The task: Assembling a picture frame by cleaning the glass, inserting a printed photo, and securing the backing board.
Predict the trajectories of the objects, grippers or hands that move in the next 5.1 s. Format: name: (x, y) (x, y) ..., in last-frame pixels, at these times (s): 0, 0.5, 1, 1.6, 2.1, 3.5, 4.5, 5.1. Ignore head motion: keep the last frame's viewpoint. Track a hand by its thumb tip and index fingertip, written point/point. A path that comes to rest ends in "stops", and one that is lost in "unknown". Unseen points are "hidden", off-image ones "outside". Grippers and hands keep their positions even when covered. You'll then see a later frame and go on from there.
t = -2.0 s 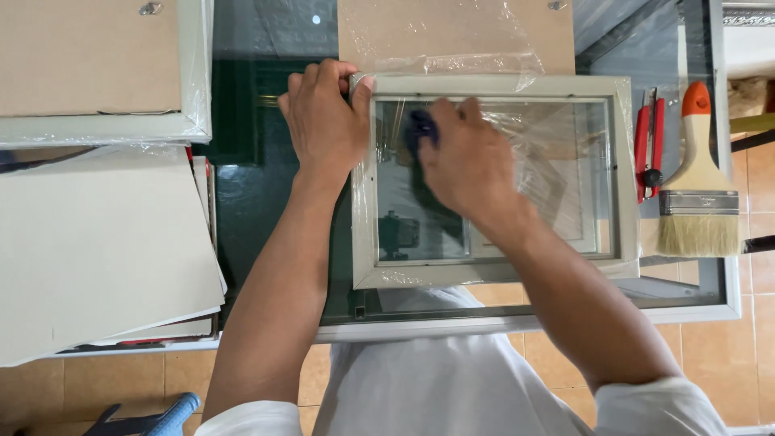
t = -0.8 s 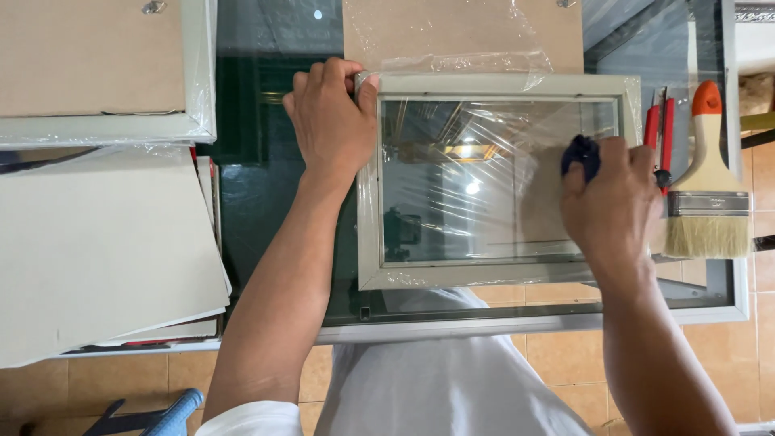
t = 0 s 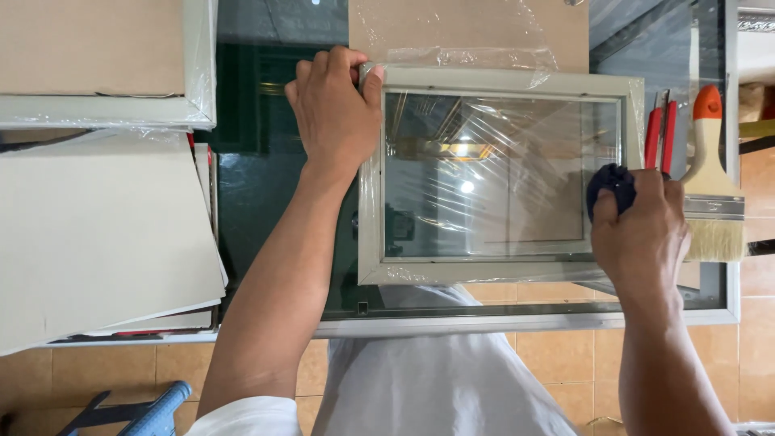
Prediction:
dark navy cloth: (609, 188) (399, 212) (416, 109) (600, 163) (493, 218) (608, 202) (534, 130) (399, 223)
right hand: (605, 195)/(628, 181) (401, 238)/(398, 215) (426, 117)/(424, 93) (602, 182)/(604, 156) (498, 246)/(481, 224) (608, 218)/(610, 191) (532, 143)/(550, 122) (412, 237)/(406, 224)

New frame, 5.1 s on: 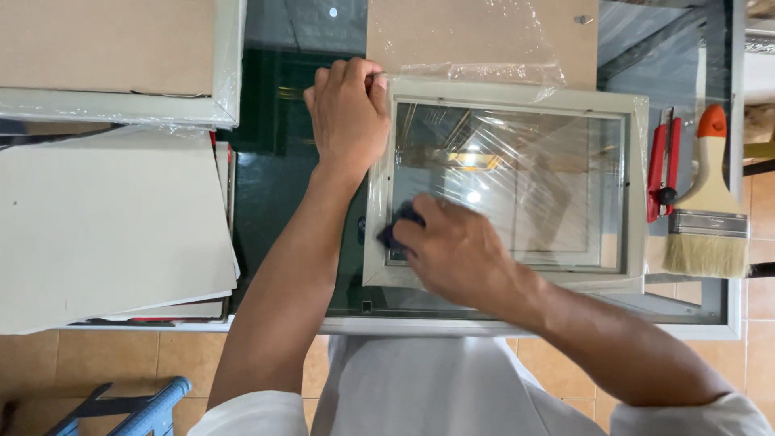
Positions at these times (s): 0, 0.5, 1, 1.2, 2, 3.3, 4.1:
dark navy cloth: (400, 228) (475, 191) (521, 213) (531, 224) (429, 109) hidden hidden
left hand: (382, 77)/(376, 68) (420, 101)/(424, 73) (541, 242)/(544, 171) (551, 261)/(534, 181) (438, 92)/(414, 70) (544, 124)/(524, 123) (646, 158)/(647, 131)
right hand: (412, 242)/(406, 229) (474, 189)/(473, 164) (566, 157)/(493, 160) (592, 165)/(495, 156) (651, 99)/(660, 81) (653, 114)/(630, 94) (651, 120)/(635, 97)

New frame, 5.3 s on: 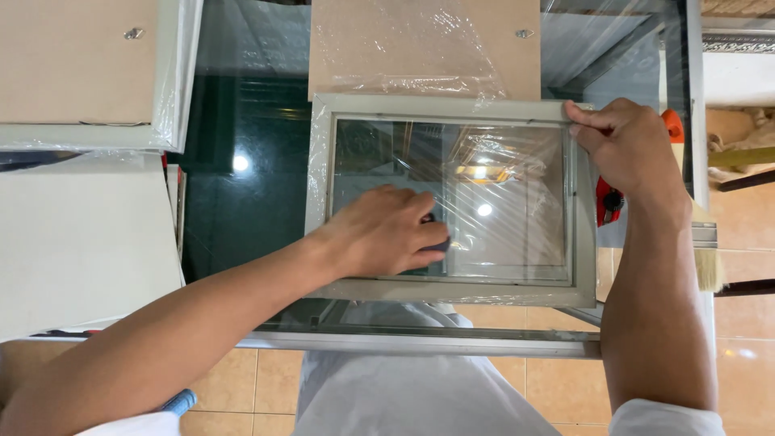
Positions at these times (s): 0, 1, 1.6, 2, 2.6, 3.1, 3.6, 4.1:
dark navy cloth: (436, 235) (376, 178) hidden hidden hidden (438, 181) (463, 190) (605, 37)
left hand: (439, 260)/(429, 241) (397, 188)/(371, 188) (557, 172)/(534, 162) (382, 156)/(358, 149) (579, 153)/(567, 143) (450, 194)/(431, 176) (469, 206)/(455, 185) (618, 55)/outside
right hand: (574, 131)/(572, 109) (576, 129)/(573, 108) (573, 130)/(571, 105) (574, 130)/(573, 108) (582, 130)/(572, 106) (577, 127)/(574, 104) (576, 127)/(573, 105) (666, 119)/(688, 78)

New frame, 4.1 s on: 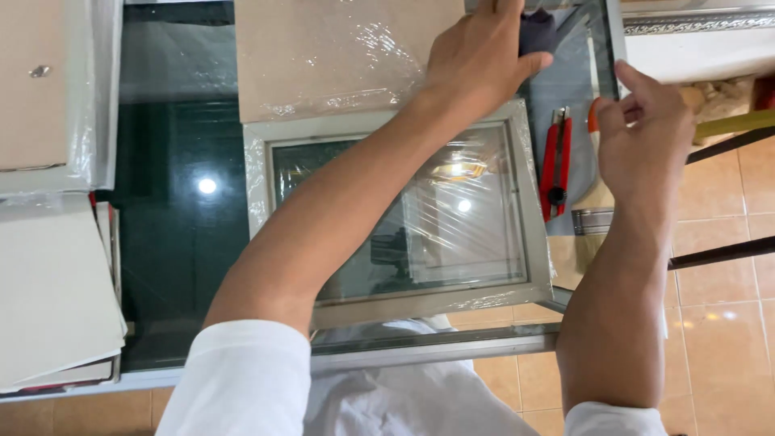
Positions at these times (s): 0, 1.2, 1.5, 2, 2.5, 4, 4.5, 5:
wide paintbrush with orange-tipped handle: (596, 197) (459, 162) (312, 196) (620, 138) (480, 194) (328, 302) (218, 194) (269, 296)
left hand: (550, 51)/outside (350, 423)/(350, 430) (238, 107)/(235, 96) (282, 137)/(256, 119) (285, 142)/(260, 124) (275, 125)/(253, 122) (241, 108)/(236, 93) (261, 114)/(253, 115)
right hand: (603, 112)/(620, 68) (498, 142)/(488, 133) (341, 175)/(340, 161) (637, 127)/(644, 116) (501, 220)/(492, 183) (363, 317)/(323, 283) (282, 226)/(244, 194) (292, 311)/(282, 269)

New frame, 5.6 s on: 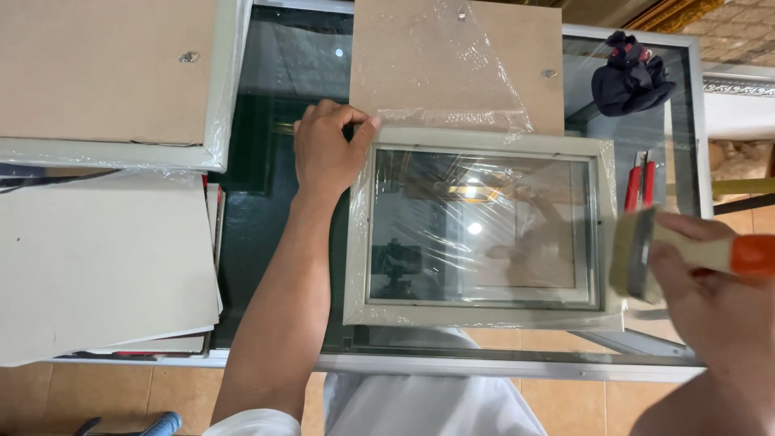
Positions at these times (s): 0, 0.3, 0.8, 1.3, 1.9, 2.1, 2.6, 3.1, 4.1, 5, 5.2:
wide paintbrush with orange-tipped handle: (670, 252) (409, 210) (669, 197) (561, 158) (612, 163) (602, 244) (551, 188) (498, 219) (409, 337) (666, 267) (521, 246)
left hand: (377, 124)/(365, 125) (360, 113)/(356, 98) (363, 114)/(356, 104) (382, 130)/(358, 103) (397, 149)/(375, 125) (396, 151)/(373, 133) (393, 155)/(381, 134) (387, 137)/(379, 120) (365, 121)/(363, 107) (381, 128)/(370, 129) (383, 125)/(367, 128)
right hand: (645, 252)/(648, 226) (415, 223)/(413, 182) (647, 196)/(654, 173) (561, 154)/(560, 128) (616, 195)/(624, 167) (620, 274)/(619, 241) (570, 223)/(565, 192) (527, 248)/(514, 218) (417, 349)/(390, 331) (653, 270)/(641, 252) (531, 263)/(525, 236)

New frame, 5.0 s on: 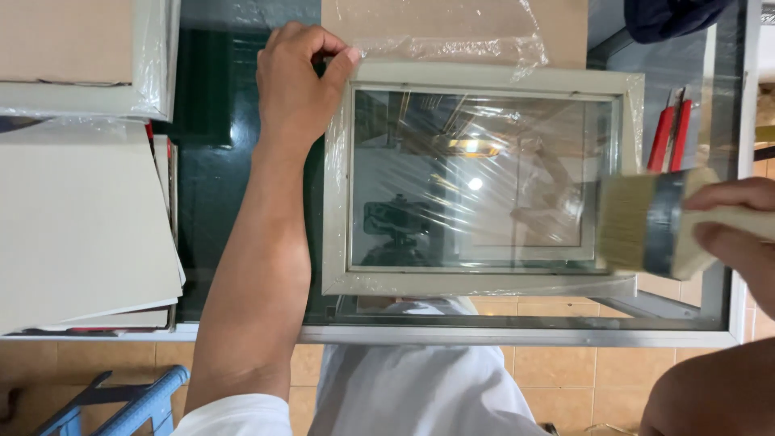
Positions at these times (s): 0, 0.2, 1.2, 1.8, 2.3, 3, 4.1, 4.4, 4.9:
wide paintbrush with orange-tipped handle: (699, 225) (523, 198) (507, 118) (679, 119) (738, 103) (537, 90) (707, 146) stops
bunch of white paper sheets: (75, 220) (75, 220) (75, 220) (75, 220) (75, 220) (75, 220) (75, 220) (37, 215) hidden
left hand: (356, 54)/(342, 54) (358, 50)/(339, 53) (354, 48)/(331, 54) (346, 41)/(331, 53) (347, 48)/(332, 51) (349, 42)/(335, 46) unknown
right hand: (683, 229)/(670, 207) (534, 219)/(528, 186) (516, 130)/(510, 98) (699, 96)/(714, 91) (733, 109)/(765, 79) (529, 98)/(521, 63) (667, 138)/(713, 116) (673, 133)/(712, 117) (682, 133)/(720, 116)

